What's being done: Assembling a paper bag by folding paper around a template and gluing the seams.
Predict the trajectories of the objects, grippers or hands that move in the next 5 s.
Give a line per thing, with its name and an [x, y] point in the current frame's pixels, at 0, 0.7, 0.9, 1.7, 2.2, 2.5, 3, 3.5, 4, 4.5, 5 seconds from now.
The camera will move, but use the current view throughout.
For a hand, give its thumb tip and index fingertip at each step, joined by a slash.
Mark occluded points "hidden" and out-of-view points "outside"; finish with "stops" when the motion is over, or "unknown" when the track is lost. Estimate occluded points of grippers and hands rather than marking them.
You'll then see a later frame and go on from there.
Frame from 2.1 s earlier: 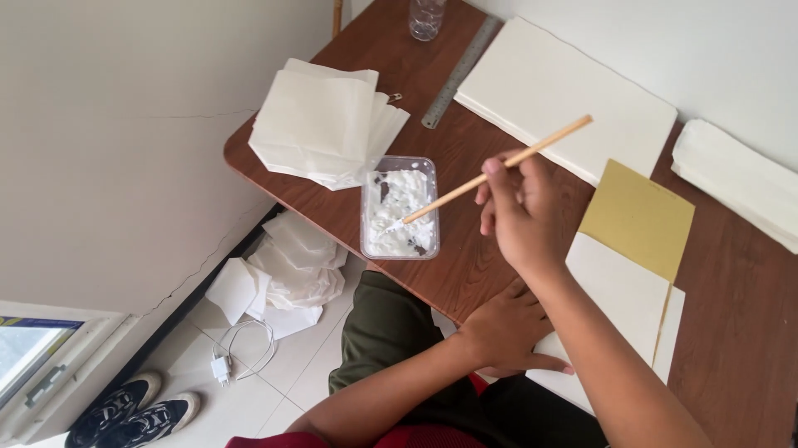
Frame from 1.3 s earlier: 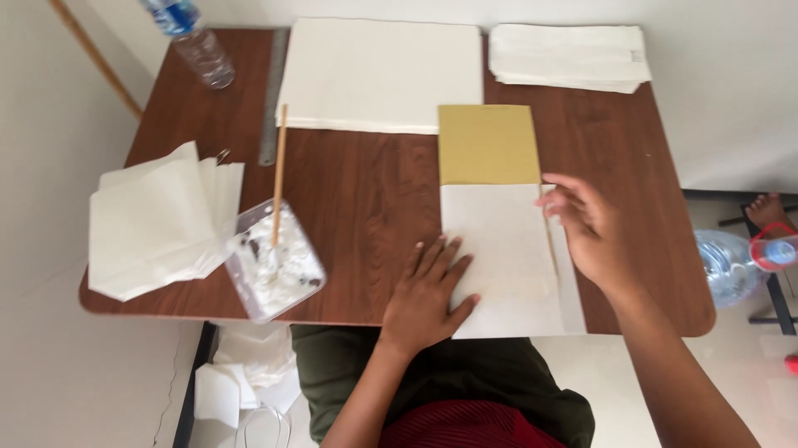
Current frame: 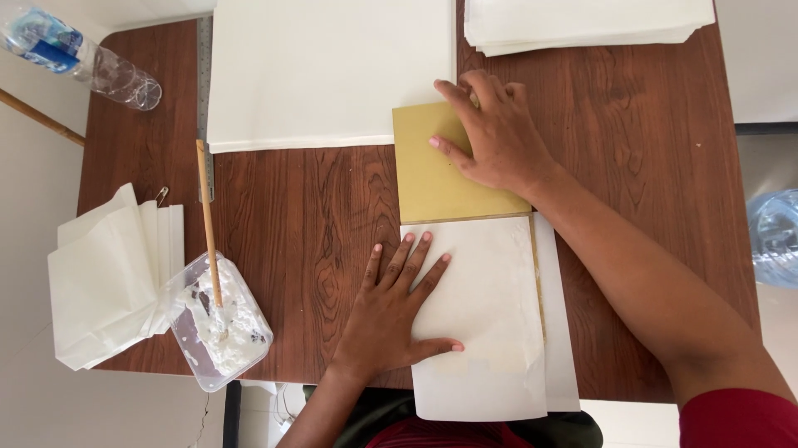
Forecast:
white paper sheet (bag): [484, 314] [482, 324] [482, 323] [474, 314] [472, 318] [472, 311] [470, 304] [479, 306] stops
left hand: [468, 347]/[446, 254] [475, 342]/[454, 249] [476, 340]/[455, 247] [487, 343]/[490, 261] [481, 365]/[497, 265] [482, 362]/[496, 257] [484, 356]/[488, 250] [494, 361]/[501, 258] unknown
right hand: [434, 136]/[438, 81] [445, 147]/[441, 99] [462, 131]/[444, 100] [463, 127]/[431, 98] [459, 125]/[434, 100] [474, 142]/[469, 118] [523, 299]/[538, 245] [530, 312]/[540, 254] [586, 305]/[579, 269] [552, 284]/[555, 239] [556, 259]/[539, 241]

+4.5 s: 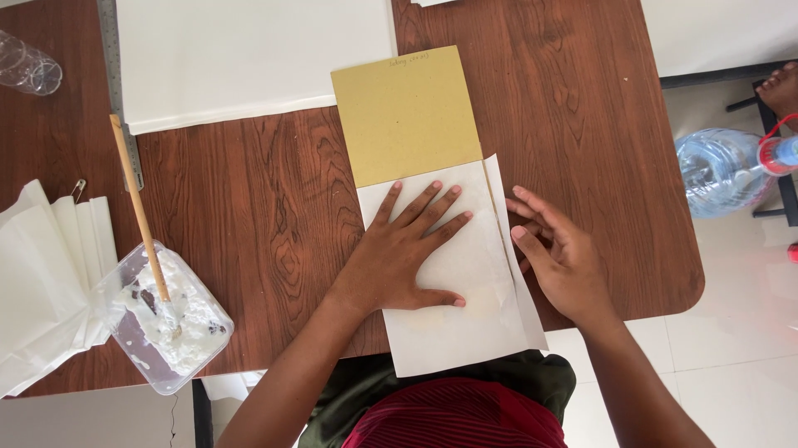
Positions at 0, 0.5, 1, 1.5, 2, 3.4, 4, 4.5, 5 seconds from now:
left hand: [466, 308]/[469, 218] [463, 237]/[466, 187] [473, 251]/[468, 178] [473, 251]/[469, 178] [472, 252]/[469, 176] [461, 223]/[478, 175] [485, 318]/[463, 241] [492, 317]/[474, 245] [500, 321]/[475, 243]
right hand: [519, 232]/[519, 188] [521, 208]/[504, 190] [507, 211]/[500, 190] [507, 218]/[493, 188] [506, 222]/[491, 194] [518, 330]/[527, 270] [510, 368]/[523, 344] [532, 364]/[541, 357] [545, 358]/[549, 361]

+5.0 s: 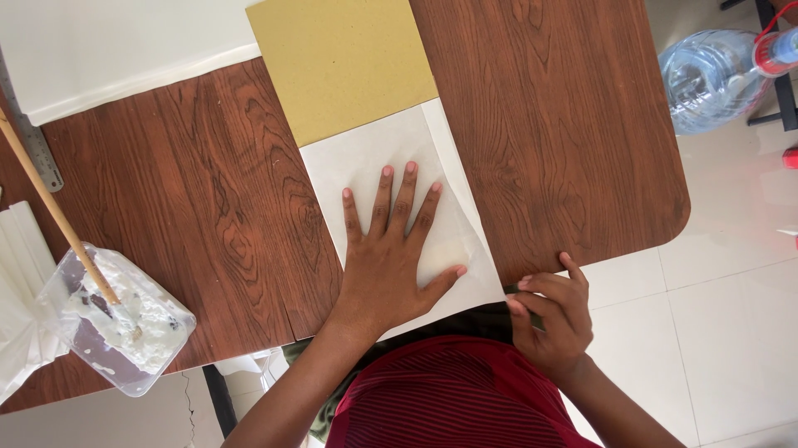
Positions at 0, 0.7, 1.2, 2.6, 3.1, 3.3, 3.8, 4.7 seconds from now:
left hand: [463, 265]/[432, 185] [464, 268]/[434, 186] [444, 236]/[429, 172] [418, 192]/[431, 123] [421, 194]/[432, 123] [424, 196]/[434, 123] [425, 185]/[435, 118] [419, 176]/[424, 110]
right hand: [511, 296]/[516, 299] [484, 314]/[481, 301] [491, 318]/[498, 314] [471, 320]/[480, 271] [467, 313]/[475, 262] [482, 303]/[474, 271] [480, 320]/[475, 293] [472, 359]/[472, 290]

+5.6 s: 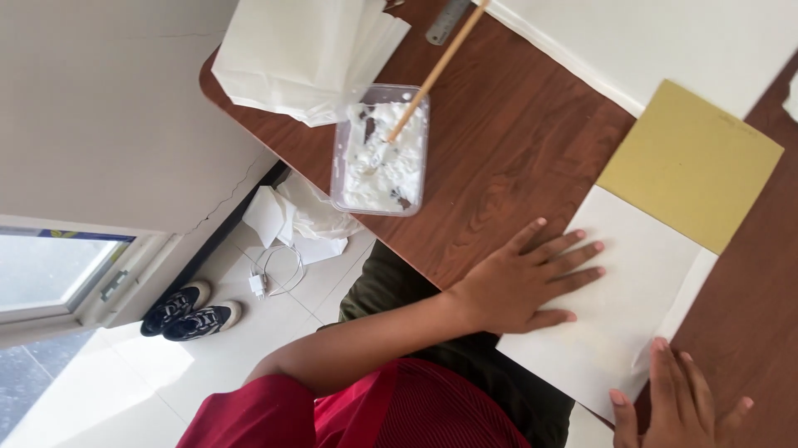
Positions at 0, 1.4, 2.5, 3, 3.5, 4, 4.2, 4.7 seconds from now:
white paper sheet (bag): [608, 305] [602, 279] [628, 284] [629, 285] [631, 290] [656, 300] [669, 305] [681, 311]
left hand: [573, 316]/[599, 265] [523, 359]/[553, 309] [564, 365]/[599, 323] [575, 370]/[599, 321] [534, 350]/[602, 328] [560, 330]/[634, 317] [585, 316]/[659, 291] [650, 337]/[674, 297]
right hand: [616, 392]/[659, 352] [644, 362]/[662, 340] [611, 364]/[667, 330] [626, 396]/[655, 359] [657, 407]/[695, 390] [605, 398]/[685, 379] [644, 394]/[730, 378] [674, 347]/[736, 303]

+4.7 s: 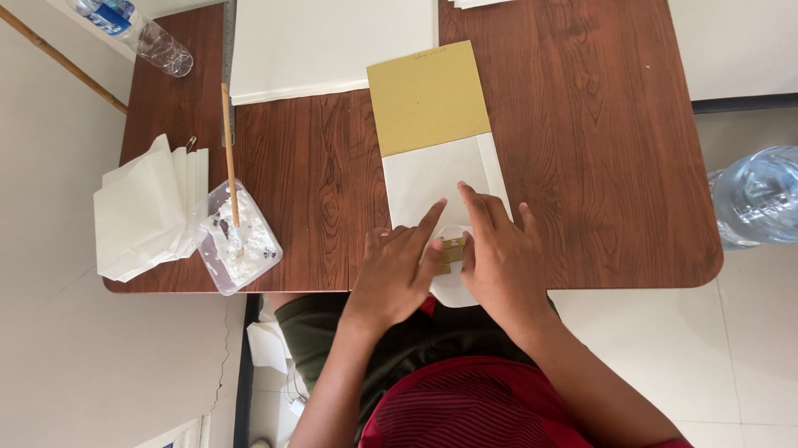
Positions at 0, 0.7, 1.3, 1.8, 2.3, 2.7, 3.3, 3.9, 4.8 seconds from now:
white paper sheet (bag): [446, 212] [437, 199] [426, 202] [425, 208] stops
left hand: [434, 246]/[444, 205] [433, 204]/[438, 199] [416, 199]/[418, 206] [418, 190]/[417, 200] [410, 209]/[419, 192] [405, 222]/[420, 191] [407, 216]/[408, 211] [408, 212]/[406, 218] [407, 205]/[401, 195]
right hand: [474, 237]/[462, 182] [450, 222]/[453, 176] [441, 219]/[444, 195] [445, 213]/[443, 191] [446, 215]/[445, 192] [465, 234]/[440, 214] [453, 261]/[439, 236] stops

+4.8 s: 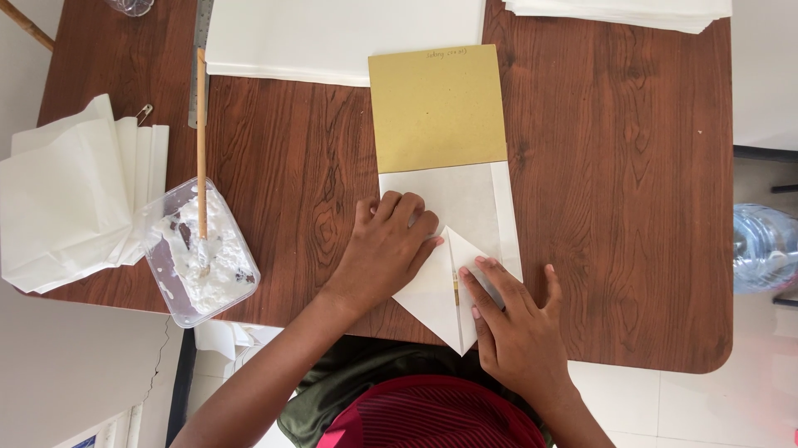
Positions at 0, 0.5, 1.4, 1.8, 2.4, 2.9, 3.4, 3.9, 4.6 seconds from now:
wooden glue stick: [202, 154] [202, 154] [202, 154] [202, 154] [179, 147] [223, 156] [409, 111] [581, 205] [577, 253]
white paper sheet (bag): [450, 246] [452, 249] [392, 270] [379, 274] [382, 267] [389, 279] [378, 254] [402, 245] [415, 247]
left hand: [434, 236]/[427, 222] [430, 256]/[448, 222] [388, 373]/[382, 307] [388, 360]/[380, 295] [399, 353]/[391, 292] [404, 352]/[392, 292] [377, 344]/[363, 294] [384, 324]/[374, 276] [394, 325]/[385, 279]
right hand: [478, 311]/[467, 273] [478, 311]/[478, 279] [565, 249]/[558, 226] [218, 197]/[221, 213] [88, 236]/[101, 237] [133, 249]/[148, 249] [352, 103]/[358, 121] [515, 215]/[510, 221] [483, 249]/[488, 246]

